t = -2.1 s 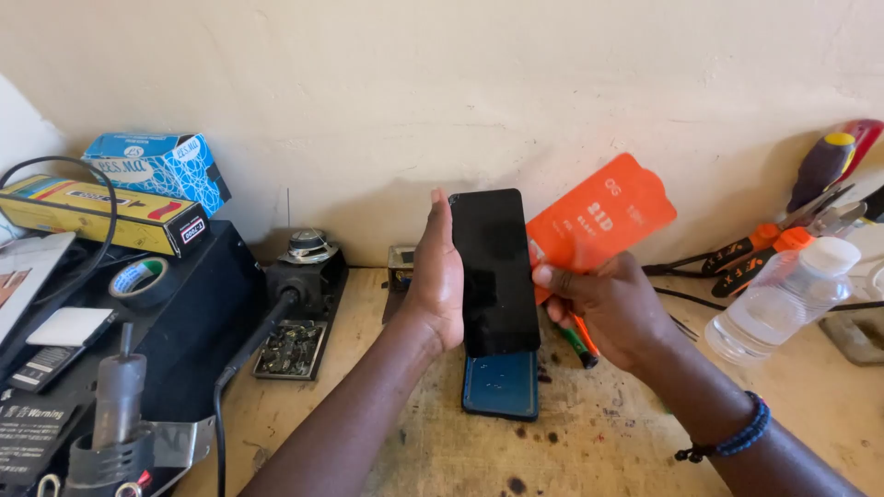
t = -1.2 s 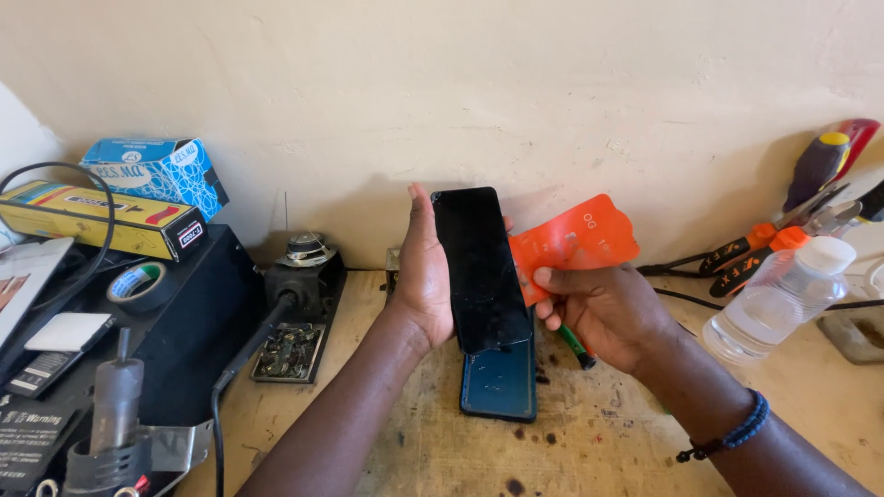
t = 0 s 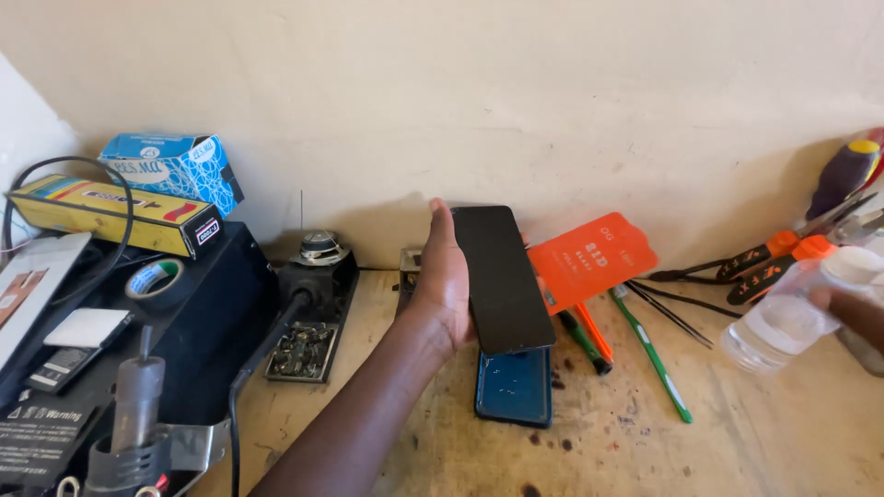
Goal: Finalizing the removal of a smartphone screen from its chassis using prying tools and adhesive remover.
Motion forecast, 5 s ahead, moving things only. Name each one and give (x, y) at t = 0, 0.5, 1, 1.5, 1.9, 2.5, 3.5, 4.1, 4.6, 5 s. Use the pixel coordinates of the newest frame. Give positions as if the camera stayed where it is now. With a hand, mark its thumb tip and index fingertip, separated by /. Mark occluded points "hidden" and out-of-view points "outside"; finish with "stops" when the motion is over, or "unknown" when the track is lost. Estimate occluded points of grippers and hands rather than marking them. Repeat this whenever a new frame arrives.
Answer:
orange plastic screen protector card: (590, 261) (597, 282) (589, 283) stops
clear plastic bottle with white cap: (794, 312) (748, 235) (609, 160) (591, 179) (594, 178) (602, 180) stops
left hand: (431, 201)/(526, 229) (446, 216)/(526, 246) (455, 222)/(528, 247) (458, 218)/(503, 247) (455, 216)/(526, 238) stops
right hand: (802, 293)/(785, 286) (778, 264)/(706, 198) (595, 165)/(559, 195) (587, 180)/(556, 215) (606, 183)/(556, 214) (622, 182)/(553, 205) (604, 175)/(557, 205) (608, 174)/(561, 206) (600, 176)/(558, 206) (615, 183)/(559, 207)

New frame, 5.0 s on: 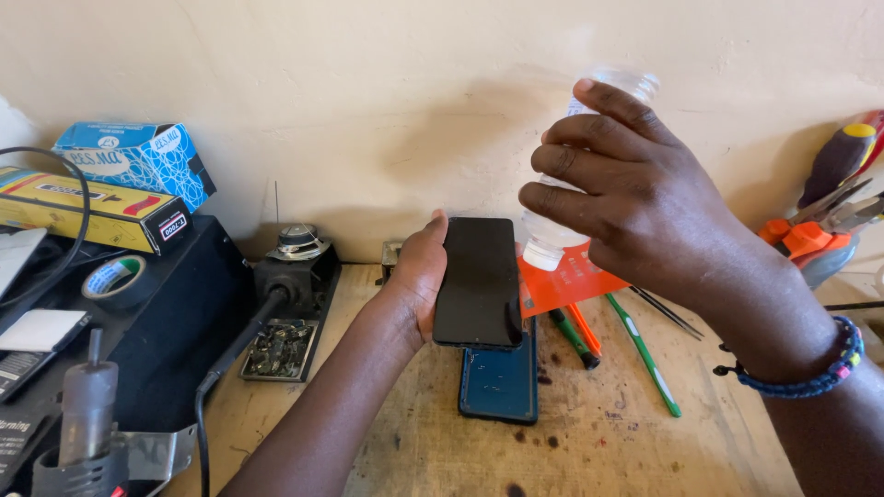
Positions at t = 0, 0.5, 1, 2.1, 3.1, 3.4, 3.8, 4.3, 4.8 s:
black smartphone: (478, 282) (474, 275) (473, 266) (503, 288) (458, 255) (461, 255) (494, 280) (517, 296) (523, 301)
orange plastic screen protector card: (572, 279) (576, 259) (576, 245) (583, 230) (553, 263) (555, 264) (588, 240) (609, 238) (612, 232)
clear plastic bottle with white cap: (586, 168) (750, 185) (812, 307) stops
left hand: (437, 208)/(505, 232) (420, 197)/(495, 220) (409, 184)/(483, 207) (446, 202)/(481, 210) (405, 176)/(477, 192) (406, 173)/(483, 192) (453, 183)/(505, 197) (459, 209)/(494, 216) (456, 210)/(512, 221)
right hand: (595, 172)/(537, 198) (701, 221)/(779, 154) (813, 305)/(810, 299) (542, 245)/(543, 253) (515, 296)/(515, 258) (521, 299)/(518, 264) (537, 272)/(545, 244) (558, 250)/(570, 237) (564, 244)/(576, 224)

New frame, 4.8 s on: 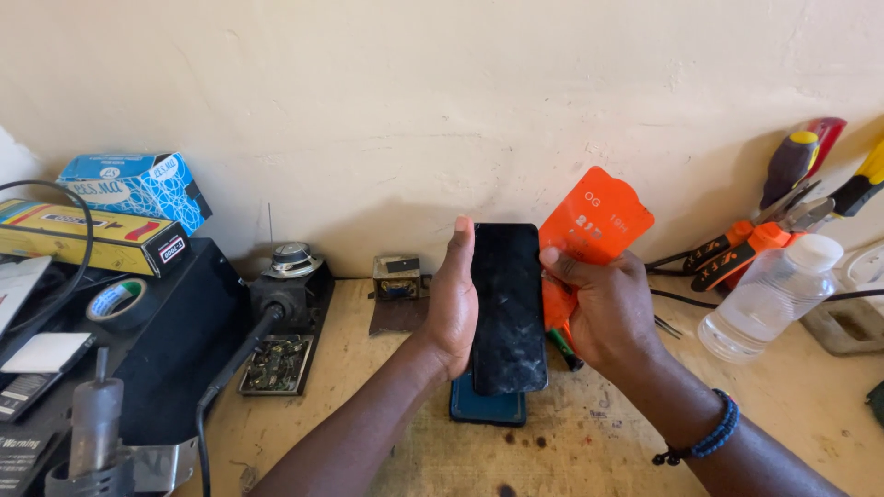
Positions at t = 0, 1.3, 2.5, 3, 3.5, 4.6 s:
black smartphone: (508, 306) (493, 294) (498, 287) (483, 308) (484, 280) (478, 245)
orange plastic screen protector card: (588, 237) (572, 217) (555, 196) (531, 219) (612, 173) (555, 201)
left hand: (441, 222)/(495, 230) (431, 216)/(484, 223) (316, 161)/(420, 180) (498, 254)/(522, 321) (487, 224)/(521, 291) (447, 196)/(489, 204)
right hand: (544, 250)/(555, 231) (523, 259)/(526, 240) (571, 260)/(554, 233) (551, 260)/(534, 237) (576, 233)/(567, 219) (521, 263)/(523, 260)

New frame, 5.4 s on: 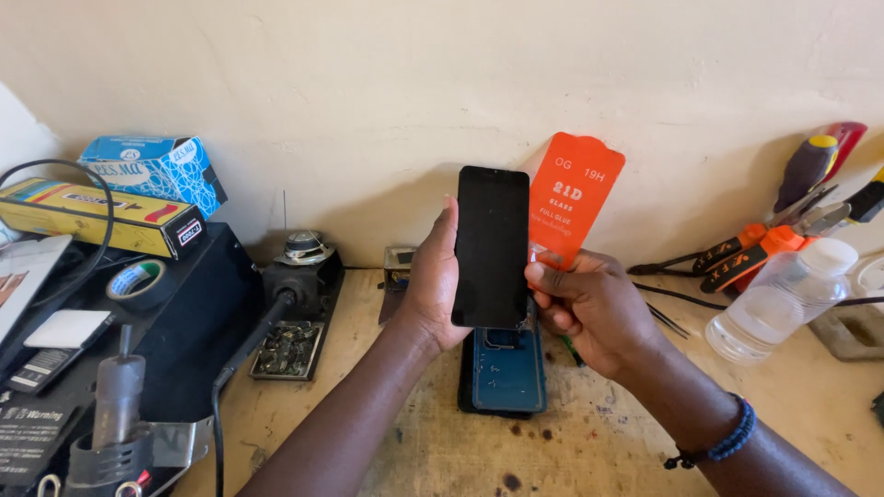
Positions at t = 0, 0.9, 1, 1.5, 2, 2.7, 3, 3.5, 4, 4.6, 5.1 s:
black smartphone: (492, 246) (504, 258) (503, 259) (490, 249) (488, 255) (484, 253) (487, 250) (490, 260) (484, 247) (491, 261) (480, 247)
orange plastic screen protector card: (566, 203) (574, 220) (575, 220) (551, 210) (559, 211) (548, 213) (568, 208) (554, 222) (566, 208) (557, 229) (562, 209)
left hand: (460, 187)/(500, 203) (473, 193)/(511, 205) (473, 195)/(513, 206) (466, 199)/(506, 205) (451, 200)/(498, 206) (459, 209)/(499, 215) (461, 199)/(507, 206) (460, 206)/(500, 213) (462, 192)/(508, 198) (464, 203)/(503, 212) (461, 182)/(504, 193)
right hand: (529, 266)/(537, 276) (548, 293)/(555, 298) (549, 298)/(554, 301) (530, 275)/(527, 297) (527, 283)/(523, 304) (530, 284)/(531, 311) (532, 277)/(529, 296) (540, 297)/(542, 315) (527, 278)/(523, 300) (531, 300)/(536, 317) (523, 278)/(521, 299)

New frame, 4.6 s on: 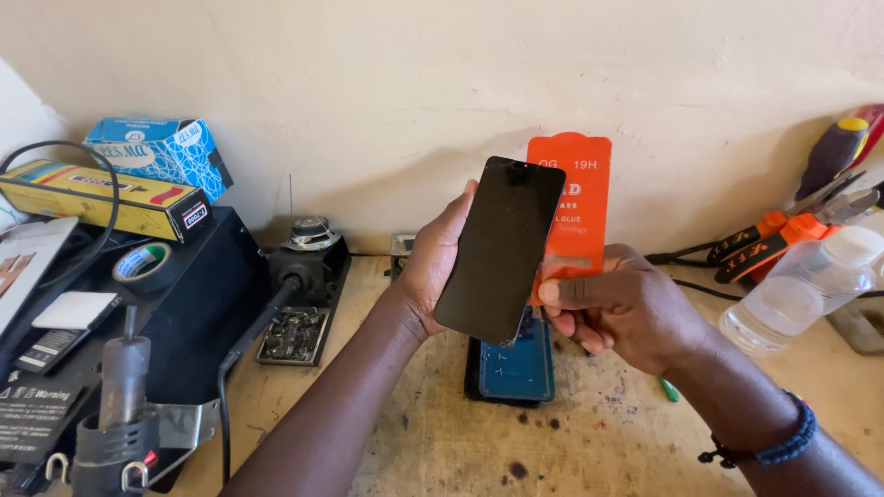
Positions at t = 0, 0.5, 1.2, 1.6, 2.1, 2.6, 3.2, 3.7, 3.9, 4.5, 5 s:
black smartphone: (500, 250) (490, 235) (501, 247) (497, 243) (499, 242) (502, 250) (485, 230) (494, 243) (493, 242) (486, 231) (495, 243)
orange plastic screen protector card: (569, 217) (575, 197) (581, 219) (574, 216) (588, 214) (574, 227) (572, 213) (569, 228) (566, 228) (567, 218) (564, 234)
left hand: (473, 190)/(513, 200) (470, 168)/(515, 179) (475, 190)/(520, 197) (476, 186)/(519, 196) (484, 176)/(527, 191) (482, 191)/(525, 202) (459, 165)/(501, 175) (474, 177)/(518, 186) (477, 175)/(525, 187) (460, 166)/(504, 176) (474, 178)/(519, 187)
right hand: (541, 290)/(546, 308) (533, 268)/(531, 289) (541, 296)/(548, 310) (536, 285)/(543, 306) (536, 284)/(546, 301) (537, 305)/(546, 318) (523, 275)/(523, 299) (527, 299)/(537, 312) (526, 305)/(534, 312) (521, 287)/(526, 304) (521, 309)/(535, 325)

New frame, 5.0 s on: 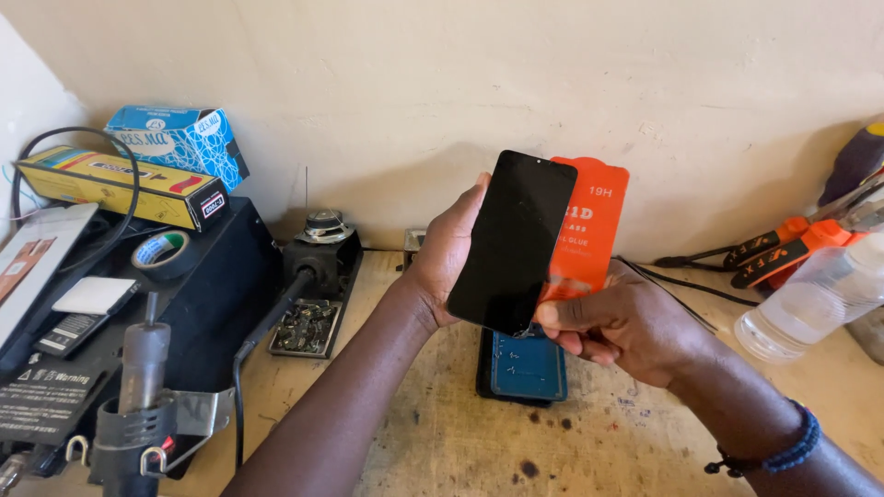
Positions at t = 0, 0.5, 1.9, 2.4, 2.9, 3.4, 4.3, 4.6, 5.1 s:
orange plastic screen protector card: (583, 235) (573, 222) (588, 235) (591, 246) stops
clear plastic bottle with white cap: (812, 300) (812, 300) (818, 298) (713, 91) (678, 93) (684, 94) (688, 98) stops
left hand: (494, 175)/(538, 186) (490, 165)/(533, 174) (482, 187)/(541, 201) (484, 197)/(532, 212) (488, 191)/(536, 212) (485, 193)/(530, 212) stops
right hand: (537, 309)/(551, 326) (535, 299)/(539, 316) (794, 293)/(863, 298) (723, 139)/(631, 99) (682, 126)/(608, 127) (675, 120)/(613, 123) (682, 119)/(620, 130) (688, 124)/(626, 132) (681, 122)/(619, 133)

